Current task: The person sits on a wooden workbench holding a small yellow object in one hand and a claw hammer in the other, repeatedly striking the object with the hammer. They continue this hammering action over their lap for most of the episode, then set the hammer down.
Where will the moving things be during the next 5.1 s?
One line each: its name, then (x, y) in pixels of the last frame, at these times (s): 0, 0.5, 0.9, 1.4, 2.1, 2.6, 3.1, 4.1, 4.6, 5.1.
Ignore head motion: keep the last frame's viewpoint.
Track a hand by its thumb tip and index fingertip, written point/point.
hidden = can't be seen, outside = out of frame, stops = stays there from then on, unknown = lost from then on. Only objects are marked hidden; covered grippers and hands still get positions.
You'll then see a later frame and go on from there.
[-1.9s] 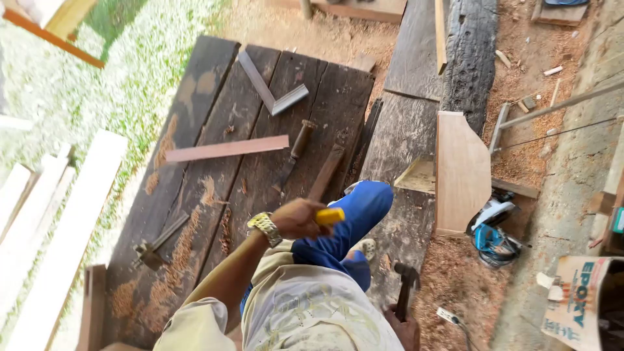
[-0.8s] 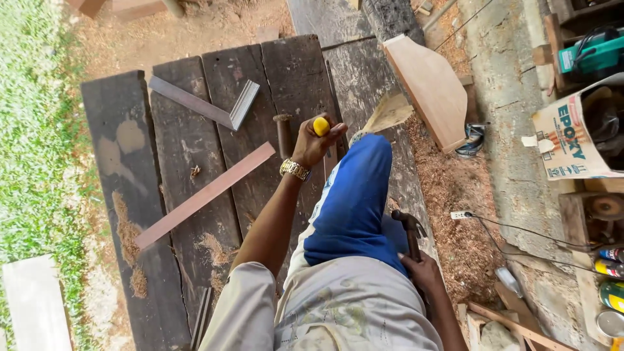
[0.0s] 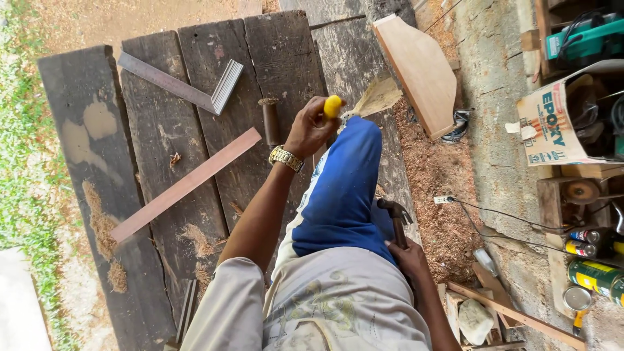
yellow-handled chisel: (331, 108) (318, 117) (319, 117) (320, 117) (335, 123) (327, 122) (332, 126) (335, 129) (322, 125) (323, 124)
claw hammer: (399, 229) (397, 226) (398, 227) (399, 227) (399, 227) (407, 217) (406, 169) (383, 161) (375, 152) (379, 152)
left hand: (342, 117)/(341, 107) (343, 119)/(330, 123) (344, 120)/(333, 123) (345, 119)/(333, 124) (359, 126)/(345, 129) (351, 124)/(337, 128) (355, 126)/(340, 130) (355, 131)/(343, 131) (345, 129)/(334, 130) (344, 123)/(333, 128)
right hand: (386, 245)/(393, 246) (384, 243)/(390, 247) (385, 243)/(392, 247) (386, 243)/(392, 245) (386, 242)/(393, 243) (393, 232)/(401, 230) (387, 184)/(411, 184) (375, 165)/(393, 156) (374, 170)/(388, 158) (376, 170)/(391, 158)

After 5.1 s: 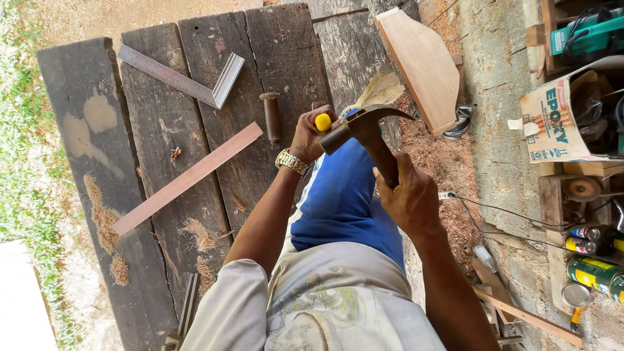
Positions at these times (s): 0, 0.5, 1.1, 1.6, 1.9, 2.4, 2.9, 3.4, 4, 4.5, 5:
yellow-handled chisel: (323, 123) (323, 122) (322, 122) (320, 123) (317, 124) (331, 134) (329, 132) (302, 139) (279, 168) (277, 178) (255, 210)
claw hammer: (379, 153) (380, 154) (379, 153) (376, 154) (376, 154) (375, 165) (362, 162) (398, 230) (405, 214) (412, 200) (404, 218)
left hand: (344, 122)/(333, 128) (346, 122)/(335, 127) (345, 120)/(333, 126) (342, 123)/(332, 129) (341, 124)/(331, 128) (350, 143)/(340, 135) (345, 138)/(341, 135) (317, 137)/(301, 140) (285, 169)/(279, 155) (281, 180)/(276, 171) (256, 215)/(256, 185)
right hand: (375, 172)/(391, 159) (376, 173)/(391, 160) (376, 173)/(391, 158) (372, 175)/(387, 160) (373, 175)/(388, 161) (371, 172)/(385, 155) (365, 173)/(373, 163) (387, 239)/(396, 236) unknown

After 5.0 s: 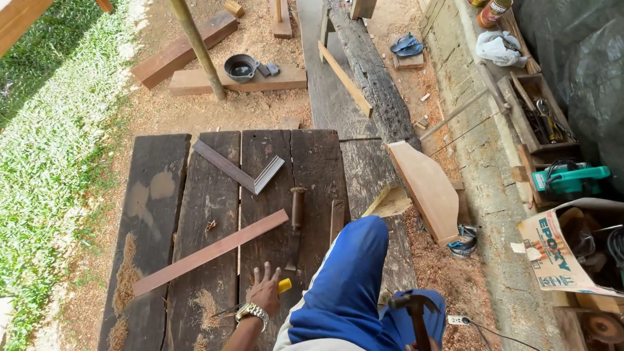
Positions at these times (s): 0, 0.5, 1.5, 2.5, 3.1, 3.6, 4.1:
wide wooden-handled chisel: (296, 228) (296, 228) (296, 228) (296, 228) (312, 209) (364, 195) (370, 201)
left hand: (274, 298)/(279, 267) (286, 292)/(293, 264) (283, 300)/(291, 264) (294, 251)/(286, 231) (322, 213)/(305, 205) (375, 206)/(377, 186) (389, 214)/(390, 194)
right hand: (401, 343)/(412, 341) (403, 337)/(410, 343) (403, 331)/(406, 335) (411, 335)/(416, 346) (407, 339)/(409, 349) (413, 338)/(416, 348) (413, 336)/(417, 346)

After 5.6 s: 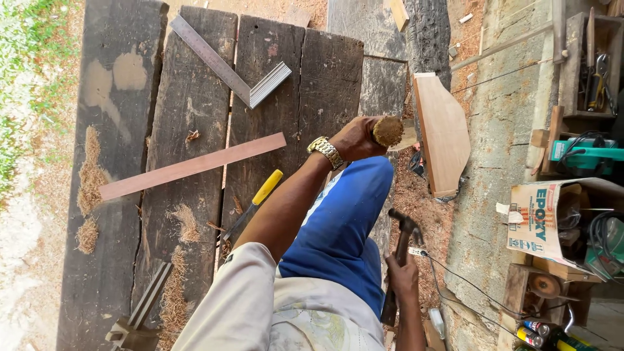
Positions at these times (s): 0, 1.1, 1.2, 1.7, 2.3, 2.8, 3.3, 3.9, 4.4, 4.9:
claw hammer: (402, 249) (398, 158) (395, 160) (398, 154) (408, 168) (412, 168) (391, 169) (399, 172) stops
wide wooden-handled chisel: (381, 134) (371, 136) (372, 139) (366, 126) (371, 120) (368, 128) (368, 139) (369, 137) (364, 142) (362, 143)
left hand: (388, 151)/(396, 130) (380, 149)/(386, 130) (381, 150)/(390, 128) (380, 145)/(385, 127) (381, 138)/(382, 122) (376, 147)/(382, 129) (377, 150)/(379, 135) (377, 152)/(379, 133) (373, 158)/(375, 142) (372, 159)/(375, 145)
right hand: (384, 255)/(391, 257) (391, 181)/(407, 150) (389, 183)/(403, 149) (385, 178)/(401, 148) (395, 193)/(417, 164) (397, 193)/(423, 162) (383, 191)/(396, 157) (386, 198)/(406, 166) stops

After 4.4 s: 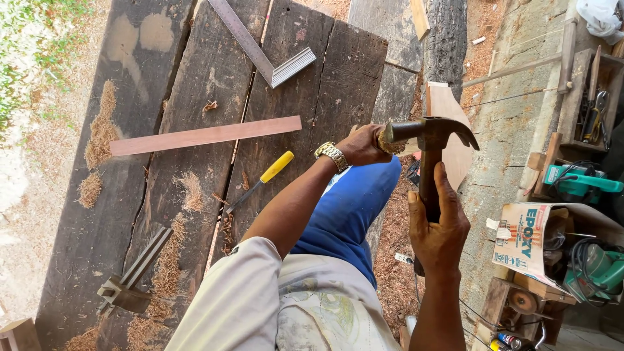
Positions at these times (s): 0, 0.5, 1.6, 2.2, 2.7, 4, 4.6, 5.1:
claw hammer: (430, 171) (426, 173) (374, 222) (372, 228) (368, 228) (374, 229) (373, 229) (366, 221)
wide wooden-handled chisel: (384, 142) (383, 143) (354, 108) (395, 96) (410, 110) (423, 146) (424, 133) (364, 121)
left hand: (390, 159)/(393, 144) (389, 160)/(394, 147) (376, 115)/(369, 107) (417, 113)/(406, 99) (422, 129)/(428, 112) (416, 162)/(421, 150) (418, 150)/(430, 136) (387, 133)/(380, 123)
right hand: (411, 194)/(439, 166) (409, 193)/(433, 168) (368, 237)/(386, 217) (362, 242)/(381, 225) (359, 241)/(379, 224) (365, 239)/(383, 223) (362, 239)/(381, 225) (356, 233)/(376, 218)

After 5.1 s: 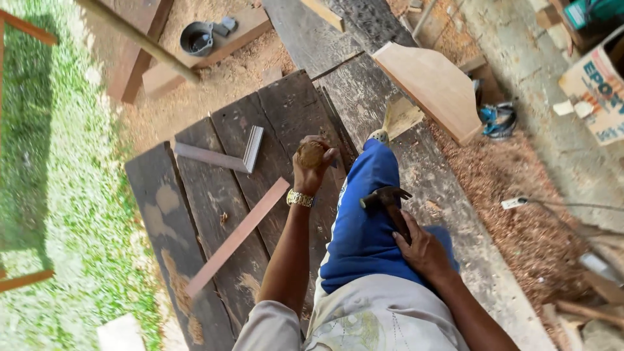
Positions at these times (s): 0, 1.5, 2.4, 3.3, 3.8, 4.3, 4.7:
claw hammer: (398, 218) (397, 228) (393, 198) (359, 169) stops
wide wooden-handled chisel: (312, 156) (313, 159) (323, 154) (327, 160) (329, 161) (327, 163) (332, 165)
left hand: (335, 150)/(326, 146) (336, 152)/(327, 151) (345, 147)/(337, 144) (345, 158)/(340, 144) (351, 148)/(342, 143) (347, 160)/(341, 149) (351, 159)/(341, 145)
right hand: (396, 235)/(405, 209) (394, 246)/(406, 220) (389, 222)/(401, 185) (362, 190)/(364, 157) (362, 192)/(356, 159) stops

